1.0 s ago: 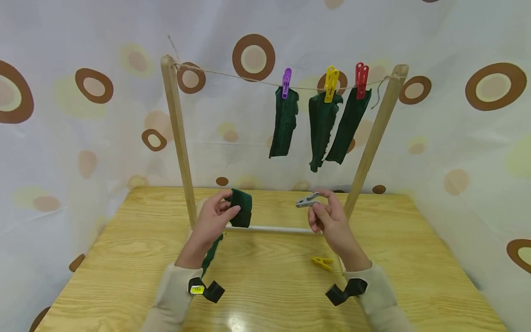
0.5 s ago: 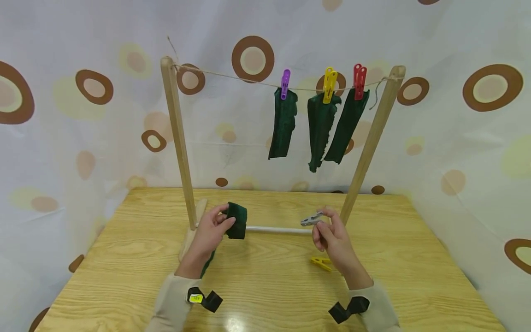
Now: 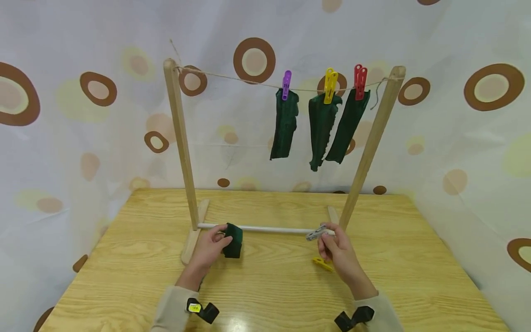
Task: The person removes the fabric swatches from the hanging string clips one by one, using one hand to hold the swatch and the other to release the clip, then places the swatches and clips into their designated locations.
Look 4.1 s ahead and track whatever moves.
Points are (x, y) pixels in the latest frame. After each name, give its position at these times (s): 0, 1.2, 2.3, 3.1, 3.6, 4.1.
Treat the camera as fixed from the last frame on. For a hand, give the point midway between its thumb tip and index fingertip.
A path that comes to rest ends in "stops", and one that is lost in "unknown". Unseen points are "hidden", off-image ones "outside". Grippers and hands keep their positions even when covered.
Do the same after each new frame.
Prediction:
dark green fabric swatch: (234, 241) (228, 264) (223, 268) (223, 273) stops
gray clothespin: (318, 233) (314, 268) (315, 271) stops
left hand: (237, 229) (234, 252) (224, 260) (233, 261) (238, 260) (244, 243)
right hand: (325, 227) (322, 265) (326, 268) (326, 257) (322, 249) (318, 225)

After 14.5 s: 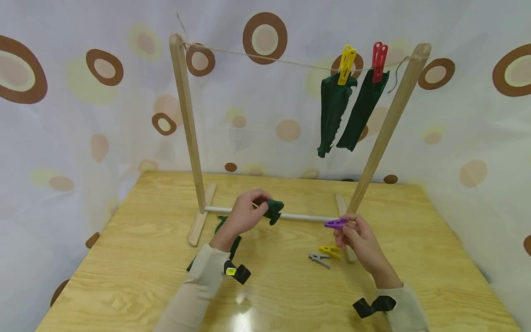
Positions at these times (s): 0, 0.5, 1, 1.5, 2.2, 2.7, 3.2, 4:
green fabric strip: (273, 210) (264, 241) (260, 236) (257, 234) (251, 248) stops
purple clothespin: (336, 224) (335, 232) (335, 233) (333, 233) (334, 236) (335, 241) (332, 245) (331, 246)
left hand: (277, 201) (274, 224) (268, 220) (265, 223) (258, 226) (264, 227) (267, 233) (266, 247)
right hand: (343, 220) (344, 227) (343, 227) (341, 228) (341, 232) (341, 237) stops

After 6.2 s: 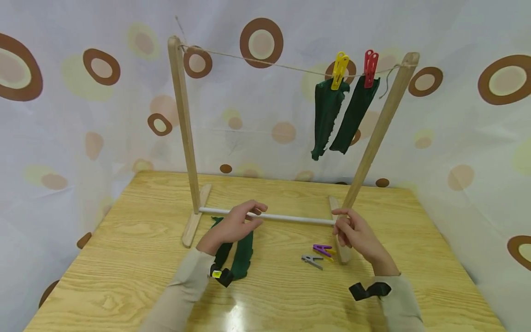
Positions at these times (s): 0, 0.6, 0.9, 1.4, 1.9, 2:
left hand: (271, 213) (276, 197) (280, 190) (289, 179) (305, 154) (310, 149)
right hand: (337, 214) (343, 189) (344, 178) (346, 158) (359, 117) (361, 108)

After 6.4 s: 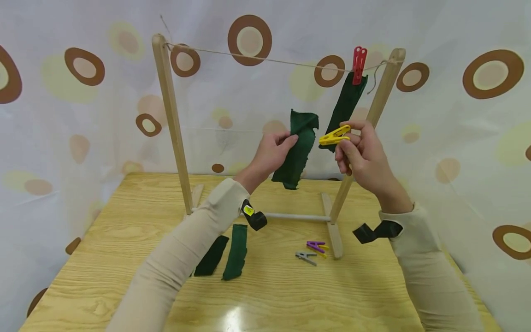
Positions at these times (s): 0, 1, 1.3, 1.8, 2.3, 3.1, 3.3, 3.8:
jagged green fabric swatch: (297, 150) (285, 174) (282, 188) (269, 206) (269, 224) (261, 244) (260, 247) (260, 253)
yellow clothespin: (335, 136) (334, 184) (323, 201) (321, 214) (315, 225) (316, 230) (316, 231) (317, 234)
left hand: (302, 142) (288, 165) (286, 178) (274, 193) (275, 209) (270, 224) (270, 226) (272, 231)
right hand: (342, 135) (342, 186) (332, 202) (330, 213) (324, 226) (325, 229) stops

